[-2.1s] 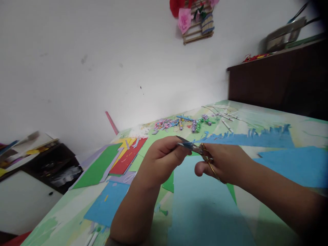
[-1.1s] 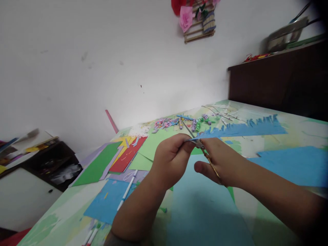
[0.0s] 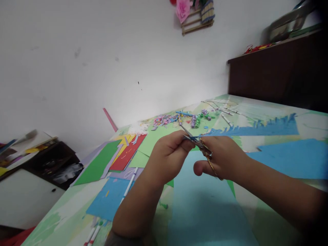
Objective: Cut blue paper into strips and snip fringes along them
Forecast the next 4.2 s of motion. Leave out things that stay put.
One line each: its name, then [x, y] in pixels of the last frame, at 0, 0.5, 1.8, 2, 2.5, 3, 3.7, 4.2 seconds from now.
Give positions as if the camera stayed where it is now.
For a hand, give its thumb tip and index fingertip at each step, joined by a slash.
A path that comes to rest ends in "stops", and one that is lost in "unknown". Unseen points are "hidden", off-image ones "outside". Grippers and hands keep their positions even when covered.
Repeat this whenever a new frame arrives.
fringed blue paper strip: [245, 131] [218, 117] [233, 122] [231, 118] [231, 115] [238, 122] [230, 121] [220, 119]
left hand: [192, 140]/[193, 150] [191, 140]/[192, 149] [189, 141]/[192, 150] [190, 140]/[192, 149] [186, 137]/[189, 144] [191, 139]/[195, 149] [189, 140]/[193, 149] [188, 141]/[191, 148]
right hand: [188, 167]/[201, 155] [187, 162]/[202, 154] [189, 166]/[199, 159] [189, 167]/[201, 158] [184, 167]/[201, 155] [186, 165]/[195, 151] [184, 163]/[199, 156] [183, 164]/[199, 158]

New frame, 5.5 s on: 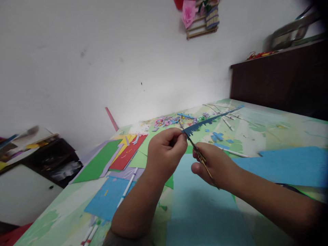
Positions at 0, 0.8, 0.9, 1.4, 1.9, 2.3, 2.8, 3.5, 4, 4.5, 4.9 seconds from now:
gold-handled scissors: [196, 149] [197, 147] [196, 147] [196, 150] [195, 149] [195, 149] [220, 122] [221, 121] [226, 118] [219, 120] [217, 118]
fringed blue paper strip: [212, 119] [218, 117] [216, 118] [223, 121] [216, 123] [212, 120] [198, 143] [201, 134] [204, 129] [198, 133] [208, 128]
left hand: [183, 137]/[185, 145] [186, 138]/[187, 147] [186, 138]/[186, 148] [187, 139]/[182, 150] [185, 143]/[178, 152] [185, 139]/[179, 149] [178, 136]/[177, 140] [196, 132]/[196, 133] [191, 129]/[195, 132] [171, 120]/[194, 126] [162, 122]/[179, 124]
right hand: [186, 164]/[197, 160] [185, 163]/[199, 159] [184, 164]/[199, 160] [189, 169]/[201, 163] [182, 167]/[201, 164] [185, 166]/[199, 164] [210, 124]/[201, 132] [199, 132]/[208, 132] [203, 129]/[211, 129] [200, 129]/[209, 130] [209, 131]/[213, 131]

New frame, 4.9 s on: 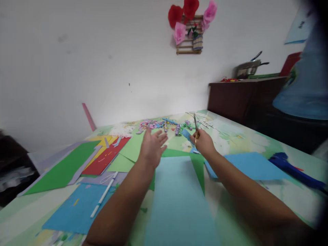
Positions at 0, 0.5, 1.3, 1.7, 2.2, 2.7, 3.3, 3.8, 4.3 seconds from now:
gold-handled scissors: [196, 128] [209, 128] [215, 159] [231, 131] [254, 115] [200, 132] [221, 133] [205, 160] [195, 158]
fringed blue paper strip: [189, 136] [205, 146] stops
notched blue paper sheet: [246, 166] [246, 166] [237, 170] [239, 145] [241, 145] [188, 169] [195, 122] [148, 116] [162, 120]
left hand: [149, 127]/[165, 130] [177, 161]/[171, 155] [169, 157]/[168, 152] [185, 144]/[185, 151] [187, 140]/[189, 136] [178, 143]/[177, 138] [195, 142]/[196, 142] [168, 130]/[168, 137] [174, 134]/[174, 142]
right hand: [189, 138]/[193, 139] [207, 131]/[212, 134] [217, 160]/[215, 157] [223, 135]/[226, 135] [237, 118]/[235, 124] [192, 143]/[197, 139] [205, 127]/[210, 135] [194, 158]/[199, 164] [185, 156]/[191, 166]

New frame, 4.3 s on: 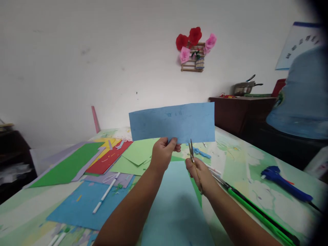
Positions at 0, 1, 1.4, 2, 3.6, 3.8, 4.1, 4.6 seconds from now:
gold-handled scissors: [193, 161] [200, 159] [218, 148] [216, 154] [218, 151] [207, 155] [230, 151] [236, 147]
notched blue paper sheet: [173, 123] [166, 120] [182, 143] [180, 160] [187, 164] [186, 165] [196, 143] [182, 142]
left hand: [176, 138]/[175, 145] [169, 135]/[168, 142] [164, 142]/[170, 133] [177, 151]/[182, 142] [177, 158]/[182, 158] [174, 157]/[179, 158] [178, 144]/[175, 154] [179, 143]/[177, 140]
right hand: [185, 158]/[189, 168] [194, 157]/[194, 170] [216, 144]/[206, 153] [202, 152]/[207, 155] [207, 152]/[197, 156] [197, 164]/[196, 160] [213, 151]/[210, 144] [230, 148]/[218, 154]

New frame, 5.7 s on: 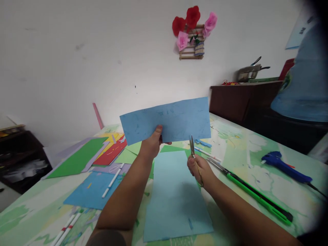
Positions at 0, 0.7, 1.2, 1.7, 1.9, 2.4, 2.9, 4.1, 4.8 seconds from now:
gold-handled scissors: [194, 156] [195, 154] [196, 154] [196, 153] [196, 153] [197, 153] [197, 153] [220, 143] [189, 158]
notched blue paper sheet: [167, 122] [164, 121] [164, 122] [164, 122] [163, 122] [166, 121] [165, 121] [191, 130] [174, 109]
left hand: [163, 124]/[160, 119] [161, 123]/[159, 121] [163, 123]/[160, 122] [161, 124]/[159, 122] [162, 124]/[160, 123] [161, 125]/[161, 124] [161, 124]/[161, 123] [187, 140]/[185, 143] [170, 129]/[170, 133]
right hand: [188, 158]/[191, 167] [190, 156]/[192, 165] [191, 155]/[193, 164] [190, 155]/[192, 164] [189, 156]/[192, 164] [189, 156]/[192, 165] [189, 156]/[193, 165] [206, 141]/[207, 142] [186, 160]/[191, 171]

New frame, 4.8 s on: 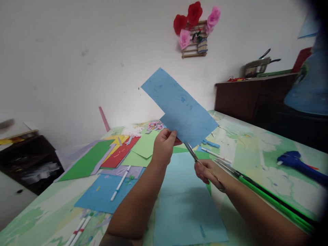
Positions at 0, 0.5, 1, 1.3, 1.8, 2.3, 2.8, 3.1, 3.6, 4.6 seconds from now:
gold-handled scissors: [197, 161] [213, 152] [234, 143] [231, 139] [239, 138] [198, 157] [196, 157] [199, 158] [198, 159] [196, 161]
notched blue paper sheet: [180, 109] [192, 99] [208, 147] [201, 141] [203, 140] [189, 118] [201, 131] [201, 129] [204, 132] [203, 133]
left hand: [177, 130]/[176, 135] [176, 134]/[178, 135] [179, 141]/[185, 135] [181, 138]/[179, 127] [188, 146]/[185, 151] [181, 133]/[179, 140] [187, 142]/[185, 151] [189, 143]/[188, 151] [190, 145]/[188, 153] [191, 146]/[188, 153]
right hand: [194, 163]/[201, 174] [212, 154]/[205, 165] [224, 139]/[213, 148] [212, 147]/[218, 146] [221, 141]/[226, 142] [191, 160]/[198, 171] [195, 156]/[191, 171] [192, 160]/[193, 168] [193, 161]/[193, 171] [190, 164]/[194, 173]

